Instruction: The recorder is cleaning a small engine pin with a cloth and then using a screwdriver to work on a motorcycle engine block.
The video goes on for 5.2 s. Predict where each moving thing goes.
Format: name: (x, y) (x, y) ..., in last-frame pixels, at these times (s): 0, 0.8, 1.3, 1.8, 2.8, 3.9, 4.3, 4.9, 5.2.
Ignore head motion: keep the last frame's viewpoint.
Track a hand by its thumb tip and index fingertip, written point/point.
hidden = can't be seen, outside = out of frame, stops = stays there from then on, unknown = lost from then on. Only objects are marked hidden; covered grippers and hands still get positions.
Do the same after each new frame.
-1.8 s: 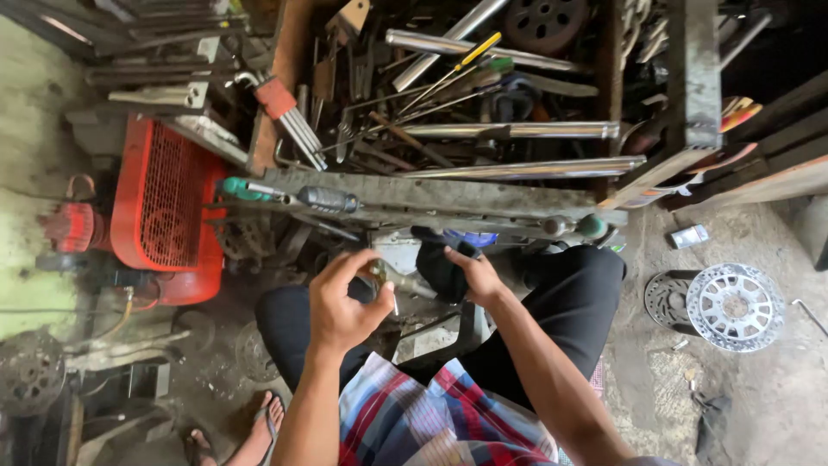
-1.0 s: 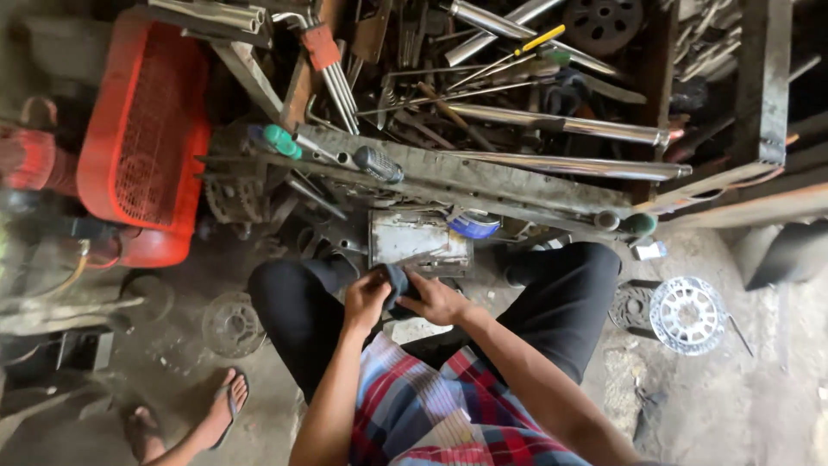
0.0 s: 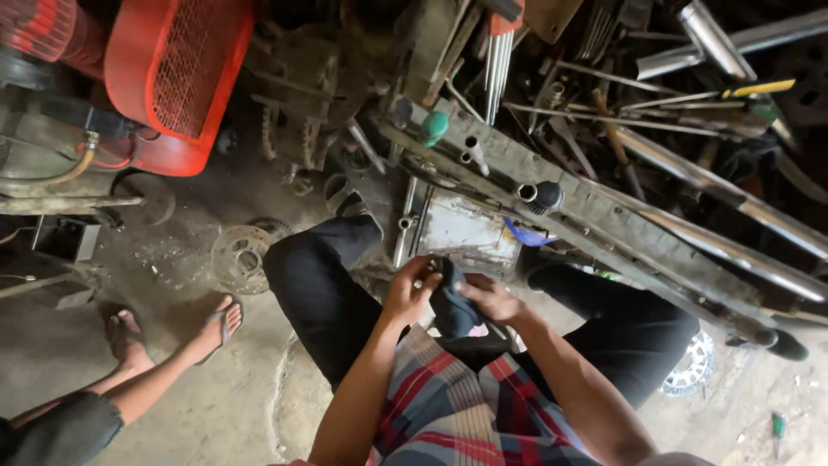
dark cleaning cloth: (452, 303) (457, 310) (478, 322) (478, 316) (477, 310) (483, 305) (480, 308) (484, 272) (484, 276)
slim metal engine pin (rod): (433, 268) (430, 267) (442, 276) (443, 274) (451, 272) (435, 266) (422, 258) (478, 295) (476, 303)
left hand: (439, 278)/(438, 263) (418, 262)/(420, 266) (424, 266)/(427, 266) (447, 274)/(435, 263) (459, 277)/(451, 260) (438, 262)/(433, 281) (446, 274)/(447, 272) (479, 308)/(478, 305) (474, 306)/(474, 326)
right hand: (459, 285)/(452, 284) (460, 306)/(470, 302) (486, 315)/(476, 312) (478, 308)/(472, 310) (480, 305)/(468, 306) (486, 304)/(482, 306) (482, 307)/(471, 305) (503, 275)/(490, 268) (508, 266)/(488, 266)

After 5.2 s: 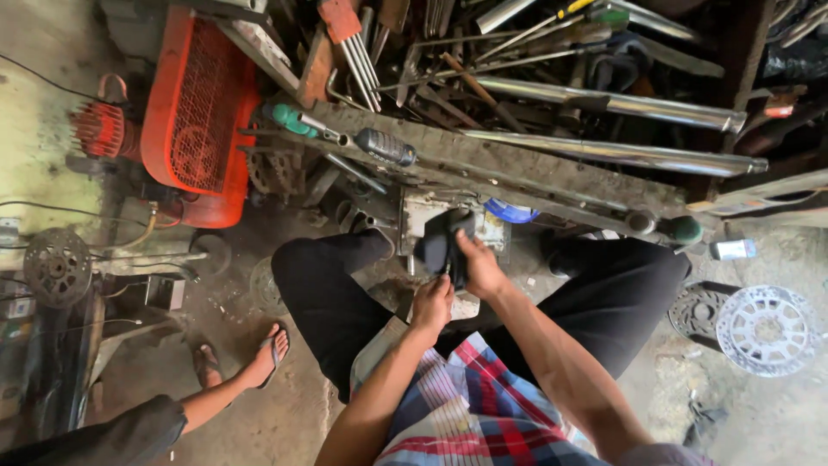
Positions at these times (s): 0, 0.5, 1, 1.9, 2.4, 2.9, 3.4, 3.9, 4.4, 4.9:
dark cleaning cloth: (444, 243) (447, 245) (450, 239) (417, 252) (422, 253) (426, 267) (429, 268) (434, 259) (433, 266) (432, 266)
slim metal engine pin (rod): (446, 272) (451, 285) (439, 280) (391, 260) (399, 245) (405, 230) (420, 230) stops
left hand: (446, 275)/(449, 294) (448, 281)/(453, 296) (436, 284)/(434, 304) (395, 266)/(375, 269) (414, 258)/(397, 254) (399, 235)/(404, 220) (419, 231)/(422, 224) (429, 227)/(433, 216) (426, 231)/(426, 225) (429, 230)/(427, 221)
right hand: (462, 229)/(449, 234) (459, 230)/(445, 242) (477, 219)/(448, 223) (425, 276)/(421, 245) (424, 275)/(429, 250) (425, 264)/(417, 253) (431, 254)/(420, 252) (435, 245)/(428, 253) (435, 249)/(424, 247) (431, 248)/(419, 245)

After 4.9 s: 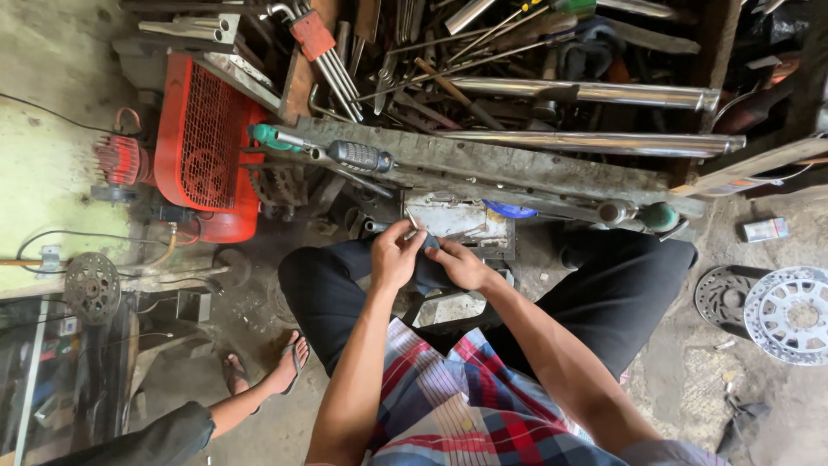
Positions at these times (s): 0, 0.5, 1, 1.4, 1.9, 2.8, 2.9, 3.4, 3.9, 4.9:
dark cleaning cloth: (431, 268) (426, 271) (430, 273) (442, 282) (439, 262) (429, 264) (427, 260) (431, 262) (443, 245) (439, 255)
slim metal engine pin (rod): (417, 228) (411, 229) (411, 233) (368, 242) (403, 255) (397, 242) (399, 245) (399, 243) (383, 255) (389, 262)
left hand: (423, 233)/(421, 224) (412, 230)/(413, 226) (412, 240)/(418, 232) (338, 227)/(344, 225) (390, 247)/(394, 241) (390, 239)/(393, 232) (392, 239)/(396, 235) (422, 256)/(414, 242) (396, 255)/(380, 250) (403, 264)/(387, 257)
right hand: (428, 250)/(418, 249) (427, 257)/(419, 255) (432, 255)/(426, 261) (435, 258)/(436, 257) (452, 236)/(436, 260) (423, 256)/(432, 256) (428, 246)/(443, 261) (429, 249)/(442, 257) (464, 224)/(445, 238) (441, 236)/(449, 245)

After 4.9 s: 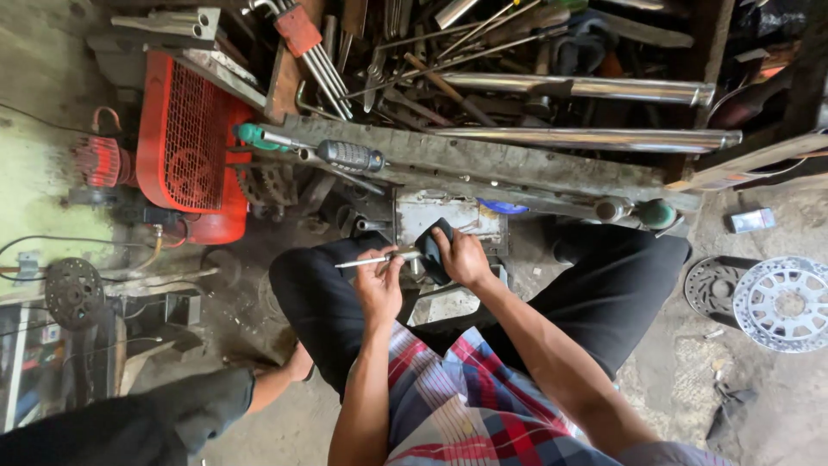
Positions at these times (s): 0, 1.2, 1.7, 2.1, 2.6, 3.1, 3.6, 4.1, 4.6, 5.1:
dark cleaning cloth: (435, 251) (437, 251) (424, 270) (427, 271) (424, 267) (424, 252) (422, 271) (431, 278) (423, 268) (429, 272)
slim metal engine pin (rod): (384, 259) (360, 256) (377, 244) (372, 240) (391, 240) (385, 247) (391, 242) (397, 238) (394, 238) (403, 240)
left hand: (398, 261)/(382, 254) (370, 260)/(349, 246) (387, 253)/(371, 227) (379, 249)/(369, 228) (402, 258)/(402, 238) (389, 252)/(391, 249) (405, 254)/(408, 250) (403, 246)/(407, 240) (411, 248)/(405, 247) (408, 245)/(413, 234)
right hand: (436, 232)/(444, 241) (447, 224)/(436, 240) (423, 263)/(415, 268) (426, 271)/(421, 271) (417, 264)/(412, 268) (428, 249)/(418, 252) (416, 270)/(407, 264) (421, 260)/(407, 263) (418, 260)/(411, 253) (420, 257)/(411, 262)

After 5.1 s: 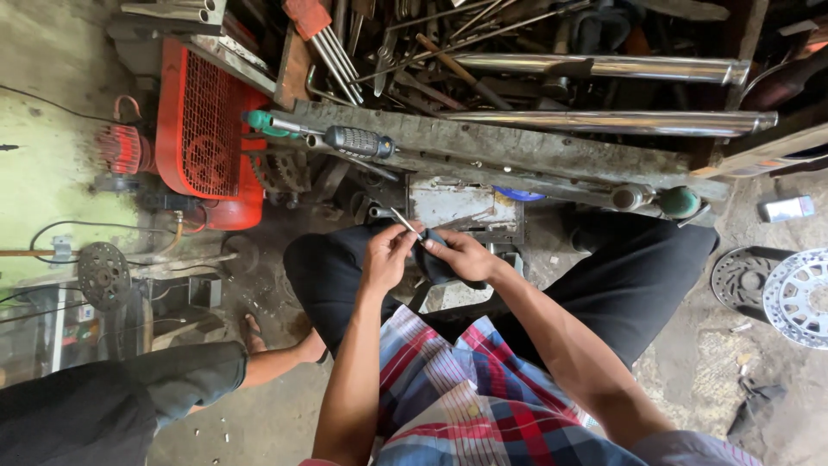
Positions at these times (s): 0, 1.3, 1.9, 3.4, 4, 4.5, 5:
dark cleaning cloth: (436, 259) (432, 261) (446, 256) (452, 271) (450, 254) (475, 236) (484, 220)
slim metal engine pin (rod): (410, 227) (396, 221) (417, 220) (410, 240) (419, 230) (456, 248) (467, 267)
left hand: (415, 232)/(420, 221) (394, 216)/(391, 206) (432, 238)/(424, 221) (414, 245)/(406, 223) (424, 239)/(427, 233) (460, 258)/(454, 250) (459, 254)/(461, 282)
right hand: (427, 244)/(418, 249) (428, 239)/(418, 251) (446, 236)/(434, 242) (452, 236)/(435, 250) (464, 232)/(460, 244) (504, 206)/(476, 209) (530, 185)/(486, 205)

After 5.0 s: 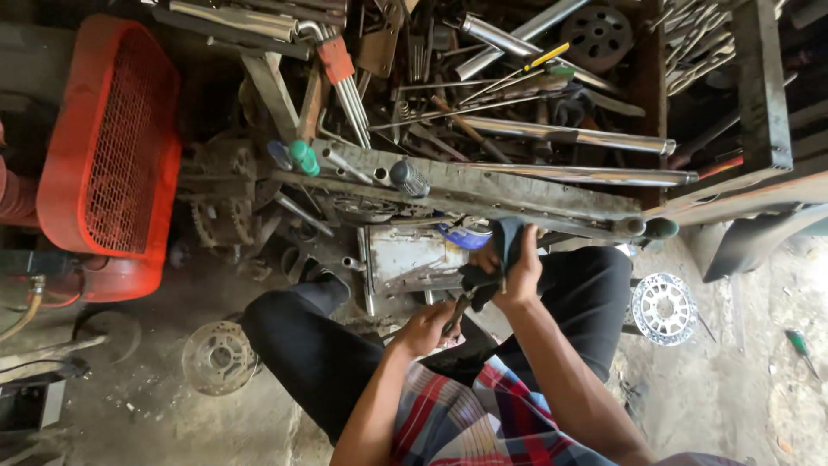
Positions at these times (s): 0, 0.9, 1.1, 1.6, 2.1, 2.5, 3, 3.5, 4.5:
dark cleaning cloth: (497, 259) (502, 273) (549, 254) (453, 279) (475, 284) (505, 280) (466, 284) (460, 295) (495, 281)
slim metal engine pin (rod): (458, 312) (480, 317) (456, 317) (458, 271) (460, 293) (463, 313) (449, 309) (443, 313) (426, 300)
left hand: (450, 300)/(452, 328) (469, 331)/(462, 351) (459, 333)/(455, 342) (443, 304)/(447, 324) (445, 315)/(448, 328) (455, 325)/(447, 325) (448, 318)/(438, 316) (442, 319)/(431, 328) (409, 329)/(408, 341)
right hand: (537, 225)/(498, 246) (543, 239)/(500, 260) (616, 220)/(562, 227) (448, 301)/(442, 276) (504, 264)/(477, 259) (542, 247)/(508, 248) (456, 300)/(458, 279) (460, 317)/(456, 289) (530, 268)/(503, 261)

